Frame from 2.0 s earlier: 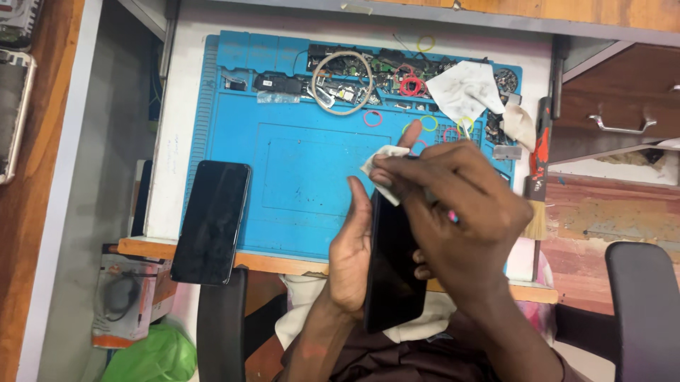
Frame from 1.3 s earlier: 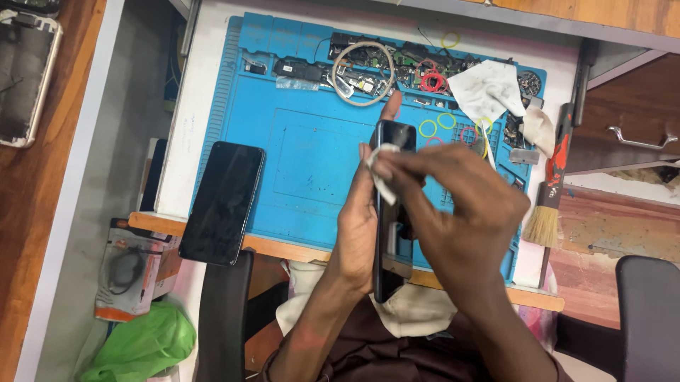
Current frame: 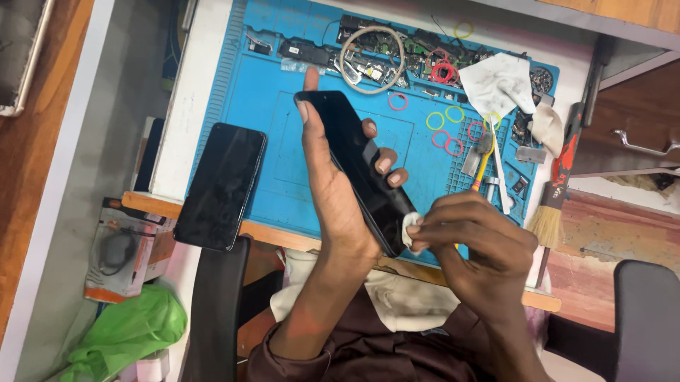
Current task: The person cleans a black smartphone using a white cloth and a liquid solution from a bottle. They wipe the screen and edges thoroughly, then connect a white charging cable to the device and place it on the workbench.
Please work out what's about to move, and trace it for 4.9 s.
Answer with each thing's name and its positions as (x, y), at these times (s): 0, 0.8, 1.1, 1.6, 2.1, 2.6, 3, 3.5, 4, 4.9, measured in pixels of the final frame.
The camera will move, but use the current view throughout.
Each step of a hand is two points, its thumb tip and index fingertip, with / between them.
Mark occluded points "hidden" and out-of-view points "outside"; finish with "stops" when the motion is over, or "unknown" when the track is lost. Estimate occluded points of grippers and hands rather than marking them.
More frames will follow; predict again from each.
black smartphone: (359, 172) (351, 168) (346, 171) (351, 174) (367, 173) (378, 173) (369, 173) (351, 176) (348, 182) (356, 187)
small white wiping cloth: (411, 228) (409, 224) (420, 230) (431, 239) (417, 245) (469, 214) (457, 228) (437, 214) (438, 197) (425, 212)
left hand: (293, 116)/(310, 74) (293, 116)/(272, 83) (273, 122)/(271, 91) (274, 132)/(284, 91) (290, 134)/(304, 91) (289, 124)/(329, 77) (281, 133)/(315, 78) (265, 148)/(292, 92) (269, 148)/(298, 119) (281, 151)/(317, 129)
right hand: (423, 235)/(420, 228) (405, 237)/(419, 225) (421, 244)/(429, 231) (429, 247)/(444, 237) (425, 247)/(427, 243) (482, 211)/(482, 209) (468, 228)/(475, 214) (445, 212)/(454, 196) (452, 198)/(454, 190) (435, 218)/(436, 218)

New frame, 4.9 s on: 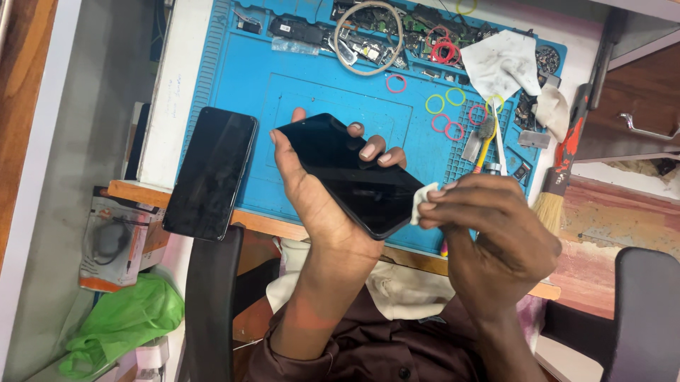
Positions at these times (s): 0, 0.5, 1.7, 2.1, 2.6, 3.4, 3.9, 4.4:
black smartphone: (351, 175) (355, 157) (418, 230) (408, 221) (396, 184) (399, 205) (409, 204) (377, 137)
small white wiping cloth: (423, 202) (423, 215) (439, 170) (461, 159) (377, 227) (410, 145) (409, 122) (365, 241)
left hand: (271, 137)/(309, 113) (261, 135)/(296, 78) (397, 180)/(441, 134) (385, 157)/(443, 128) (347, 92)/(416, 78) (375, 100)/(443, 96) (385, 105)/(455, 94) (318, 59)/(358, 24)
right hand: (433, 207)/(435, 208) (434, 218)/(429, 206) (455, 154)/(454, 142) (467, 147)/(475, 135) (382, 237)/(379, 231) (424, 155)/(419, 145) (423, 132)/(426, 123) (377, 242)/(381, 217)

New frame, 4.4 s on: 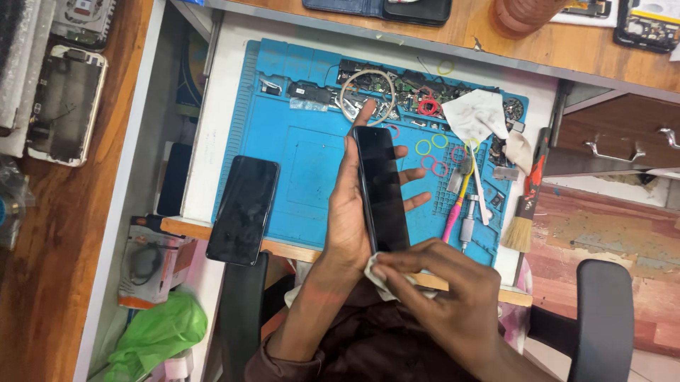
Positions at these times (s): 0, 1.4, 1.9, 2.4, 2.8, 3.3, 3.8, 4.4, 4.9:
black smartphone: (382, 193) (389, 192) (387, 224) (381, 211) (411, 228) (384, 198) (420, 231) (419, 236) (382, 203)
small white wiping cloth: (376, 272) (392, 261) (368, 179) (392, 184) (424, 174) (427, 263) (425, 166) (414, 173) (363, 284)
left hand: (340, 143)/(366, 109) (330, 135)/(380, 116) (335, 154)/(393, 123) (314, 154)/(372, 120) (368, 159)/(423, 146) (325, 141)/(377, 114) (374, 165)/(427, 141) (383, 169)/(447, 148) (335, 145)/(395, 117)
right hand: (385, 272)/(387, 254) (394, 256)/(395, 249) (375, 178)/(374, 163) (412, 191)/(400, 178) (428, 183)/(428, 170) (431, 270)/(429, 253) (431, 163)/(436, 149) (425, 172)/(426, 158) (372, 295)/(363, 275)

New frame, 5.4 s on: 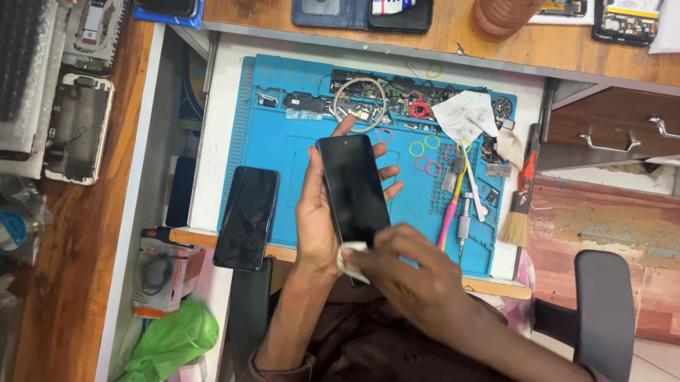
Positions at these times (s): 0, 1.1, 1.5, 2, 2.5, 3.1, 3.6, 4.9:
black smartphone: (356, 202) (348, 193) (349, 192) (353, 197) (340, 203) (371, 220) (365, 227) (385, 256)
small white wiping cloth: (352, 260) (363, 262) (371, 252) (385, 254) (442, 213) (408, 224) (405, 278) (469, 208)
left hand: (306, 151)/(350, 120) (285, 146)/(334, 114) (282, 148)/(324, 119) (286, 152)/(327, 123) (260, 145)/(331, 99) (302, 155)/(384, 121) (300, 158)/(373, 126) (339, 163)/(429, 155)
right hand: (358, 259)/(352, 247) (378, 268)/(363, 257) (379, 257)/(372, 250) (393, 270)/(383, 260) (454, 211)/(449, 203) (421, 222)/(425, 208) (417, 278)/(419, 258) (485, 201)/(484, 186)

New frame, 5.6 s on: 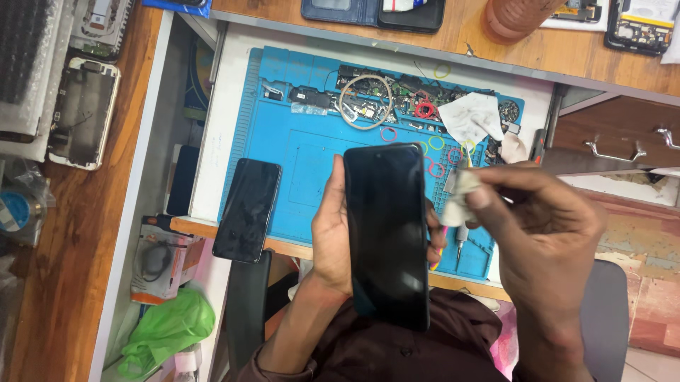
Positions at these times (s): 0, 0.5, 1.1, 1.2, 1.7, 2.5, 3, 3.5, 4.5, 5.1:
black smartphone: (388, 236) (395, 232) (382, 238) (377, 241) (373, 233) (392, 226) (374, 204) (356, 196) (386, 231) (379, 224)
small white wiping cloth: (460, 197) (435, 178) (370, 201) (353, 207) (351, 225) (367, 221) (378, 275) (375, 262) (397, 173) (397, 234)
left hand: (331, 163)/(421, 183) (341, 174)/(434, 157) (325, 203)/(415, 150) (320, 183)/(414, 135) (312, 187)/(381, 129) (349, 164)/(380, 137) (323, 152)/(356, 136) (315, 152)/(332, 129) (330, 165)/(384, 129) (322, 161)/(384, 137)
right hand: (472, 191)/(477, 174) (454, 173)/(465, 156) (400, 197)/(403, 184) (381, 208)/(383, 196) (378, 218)/(383, 200) (384, 214)/(385, 199) (394, 286)/(393, 271) (388, 258)/(389, 241) (408, 160)/(405, 144) (416, 230)/(403, 225)

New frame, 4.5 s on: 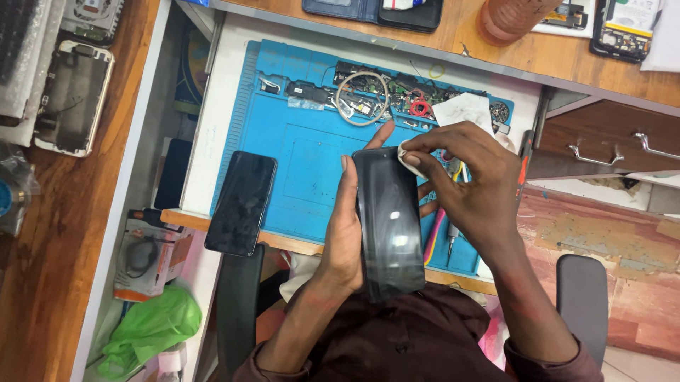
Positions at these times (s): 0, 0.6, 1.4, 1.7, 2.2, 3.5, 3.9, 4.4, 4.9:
black smartphone: (389, 223) (381, 216) (389, 229) (359, 213) (361, 212) (384, 211) (384, 210) (358, 217) (350, 250)
small white wiping cloth: (409, 159) (405, 219) (385, 166) (349, 284) (431, 170) (336, 137) stops
left hand: (336, 157)/(387, 124) (328, 153)/(387, 132) (347, 156)/(404, 144) (303, 154)/(374, 145) (305, 155)/(381, 163) (315, 156)/(408, 178) (319, 153)/(416, 171) (293, 165)/(384, 142) (284, 220)/(308, 217)
right hand: (411, 154)/(409, 138) (417, 222)/(406, 217) (399, 167)/(387, 158) (372, 298)/(357, 290) (434, 164)/(433, 157) (443, 200)/(422, 211) (441, 190)/(420, 210) (387, 248)/(383, 253) (396, 231)/(326, 242)

